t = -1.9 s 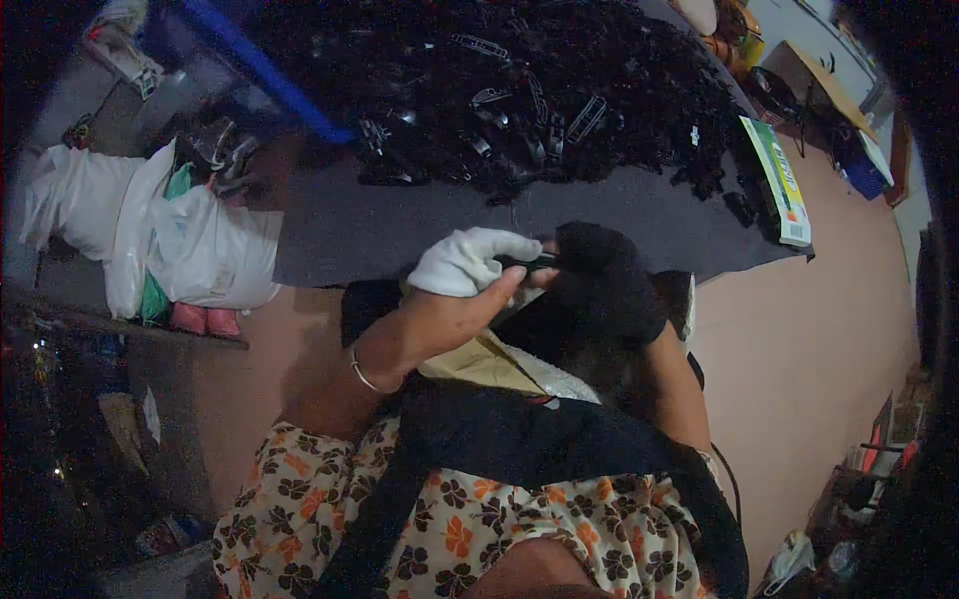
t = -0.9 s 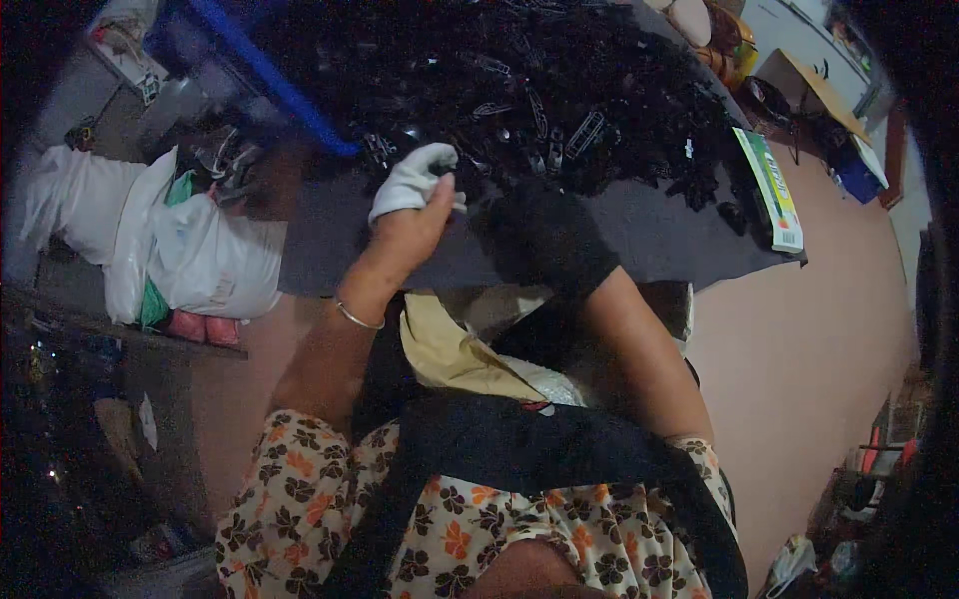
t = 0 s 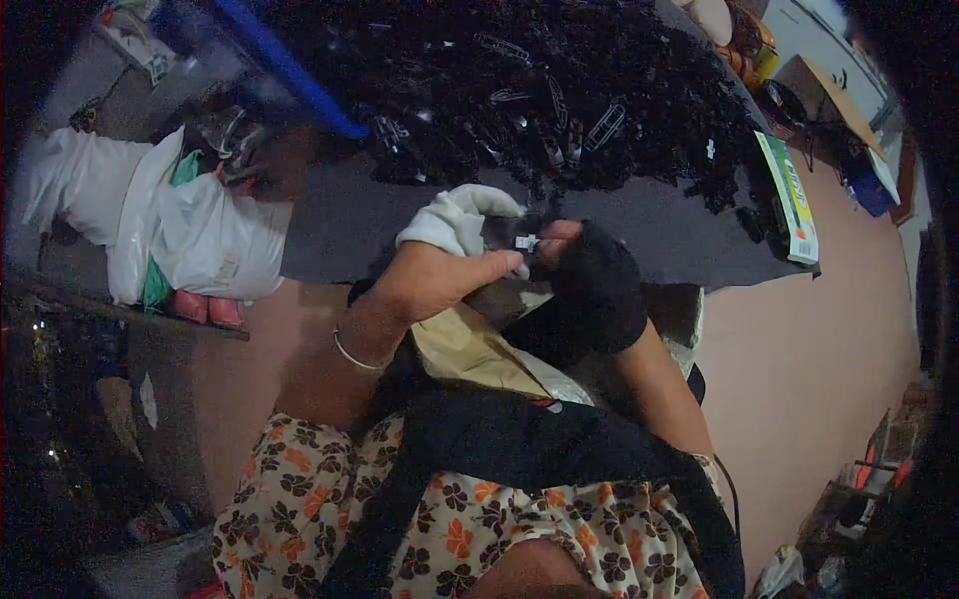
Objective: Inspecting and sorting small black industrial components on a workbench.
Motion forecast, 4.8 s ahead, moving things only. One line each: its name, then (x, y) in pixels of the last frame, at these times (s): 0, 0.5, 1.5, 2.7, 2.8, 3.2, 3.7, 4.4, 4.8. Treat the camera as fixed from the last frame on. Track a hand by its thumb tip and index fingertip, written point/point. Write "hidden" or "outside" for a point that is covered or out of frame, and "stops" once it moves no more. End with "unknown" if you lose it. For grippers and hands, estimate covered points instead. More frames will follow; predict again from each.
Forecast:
black plastic component: (512, 237) (513, 227) (520, 260) hidden hidden hidden hidden hidden hidden
black plastic component: hidden hidden hidden hidden hidden (468, 213) (496, 219) (516, 245) (521, 271)
left hand: (514, 258)/(513, 222) (501, 246)/(502, 216) (510, 274)/(515, 245) (452, 165)/(448, 160) (435, 141)/(435, 131) (442, 194)/(454, 177) (478, 232)/(488, 201) (510, 253)/(517, 237) (511, 285)/(524, 263)
right hand: (550, 268)/(541, 252) (554, 260)/(554, 248) (532, 274)/(544, 244) (578, 233)/(582, 206) (579, 228)/(584, 205) (545, 246)/(538, 223) (542, 259)/(537, 241) (539, 282)/(531, 256) (534, 279)/(539, 252)

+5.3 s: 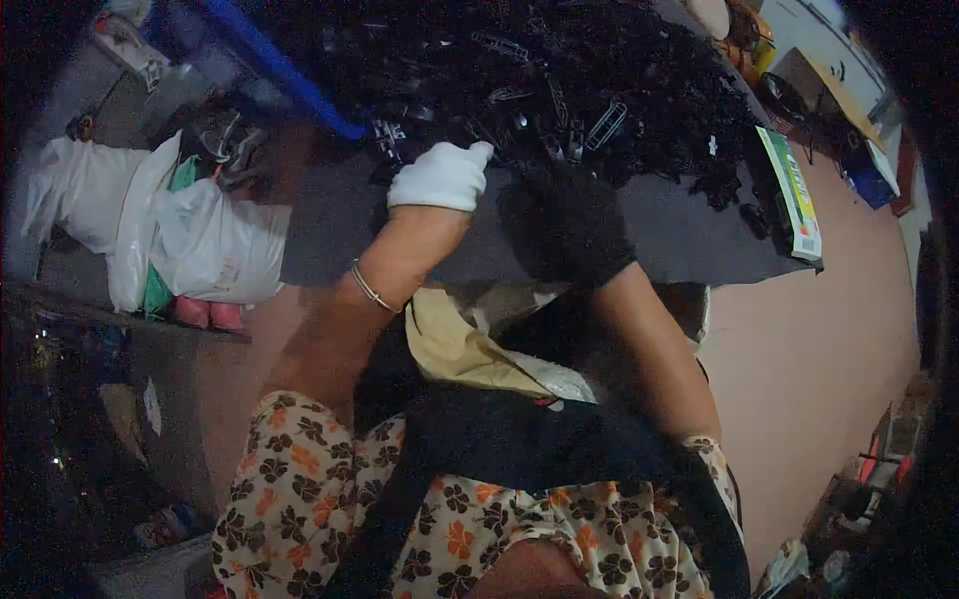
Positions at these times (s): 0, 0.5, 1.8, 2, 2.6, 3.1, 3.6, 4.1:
black plastic component: hidden hidden hidden hidden (481, 177) (517, 221) (523, 211) (531, 203)
left hand: (480, 187)/(482, 150) (504, 239)/(515, 195) (510, 206)/(517, 155) (509, 157)/(522, 121) (470, 185)/(478, 164) (503, 234)/(514, 209) (496, 222)/(510, 178) (515, 237)/(528, 201)
right hand: (516, 203)/(527, 181) (555, 254)/(545, 233) (579, 236)/(585, 206) (584, 201)/(594, 168) (563, 212)/(566, 187) (563, 244)/(554, 227) (558, 259)/(554, 236) (558, 223)/(555, 225)

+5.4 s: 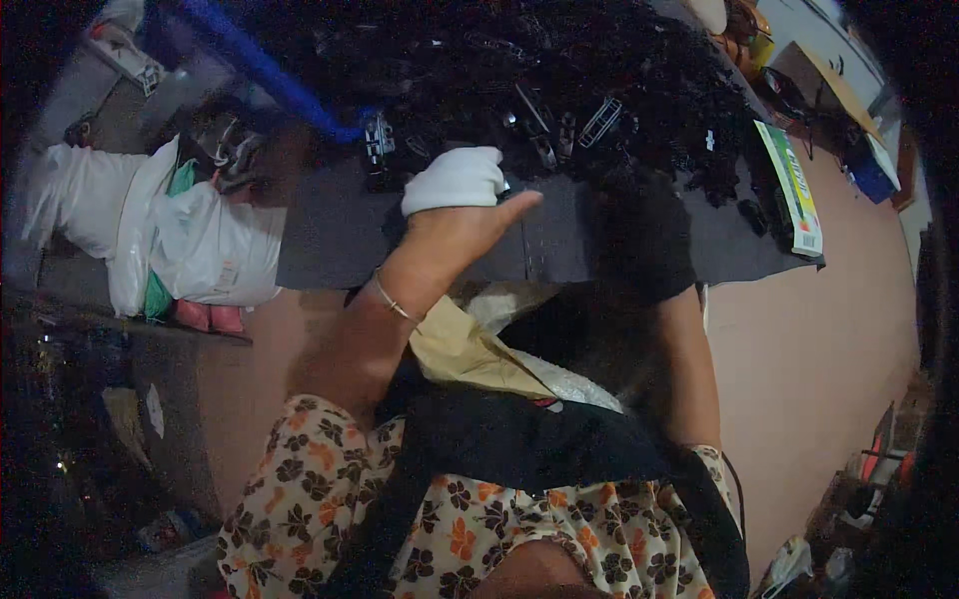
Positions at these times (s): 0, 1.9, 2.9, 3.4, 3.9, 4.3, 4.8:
black plastic component: hidden hidden hidden hidden (509, 203) (528, 214) (527, 233)
left hand: (524, 193)/(502, 148) (529, 231)/(527, 182) (514, 154)/(502, 136) (497, 142)/(487, 129) (485, 193)/(501, 176) (514, 219)/(529, 196) (529, 258)/(543, 221)
right hand: (600, 203)/(612, 175) (578, 239)/(586, 210) (618, 191)/(615, 187) (622, 219)/(616, 199) (569, 221)/(575, 200) (558, 261)/(556, 227) (560, 269)/(560, 246)

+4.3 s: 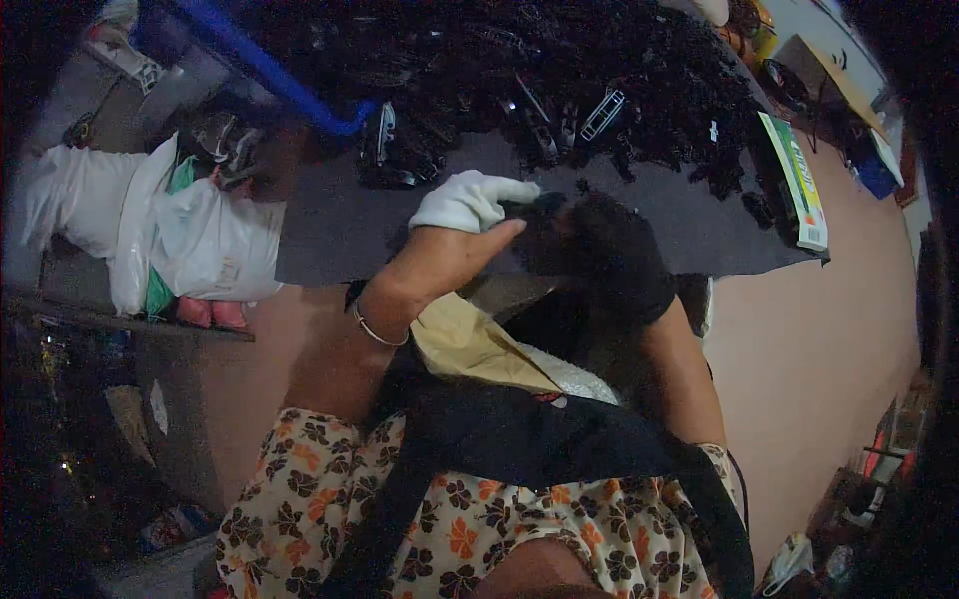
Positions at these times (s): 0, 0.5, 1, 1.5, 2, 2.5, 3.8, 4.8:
black plastic component: (530, 208) (529, 228) (525, 239) (518, 230) (544, 204) (535, 255) hidden hidden
black plastic component: hidden hidden hidden hidden hidden hidden (510, 162) (508, 186)
left hand: (516, 213)/(531, 190) (532, 253)/(546, 216) (533, 249)/(536, 217) (512, 250)/(525, 221) (528, 259)/(547, 230) (508, 273)/(516, 243) (494, 180)/(497, 150) (486, 201)/(492, 171)
right hand: (561, 255)/(559, 222) (562, 264)/(563, 241) (562, 262)/(562, 254) (558, 252)/(558, 244) (550, 234)/(551, 241) (533, 279)/(545, 246) (582, 189)/(588, 163) (618, 202)/(621, 187)

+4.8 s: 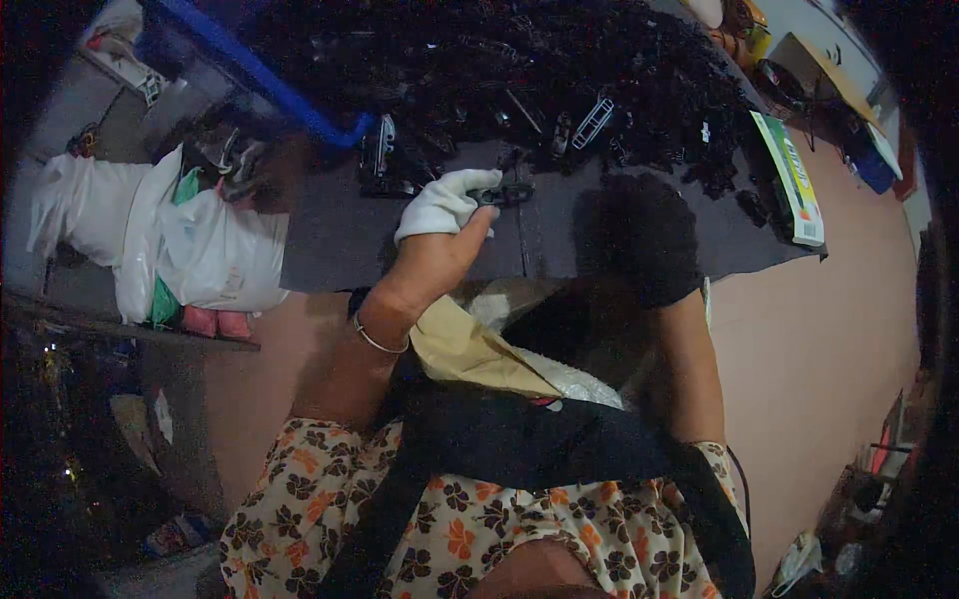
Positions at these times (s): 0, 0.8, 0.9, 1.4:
black plastic component: (503, 195) (512, 229) (512, 229) (512, 253)
left hand: (483, 210)/(487, 181) (508, 245)/(516, 211) (510, 249)/(516, 213) (502, 257)/(503, 234)
right hand: (612, 207)/(615, 192) (551, 257)/(542, 234) (553, 258)/(542, 236) (527, 261)/(533, 226)

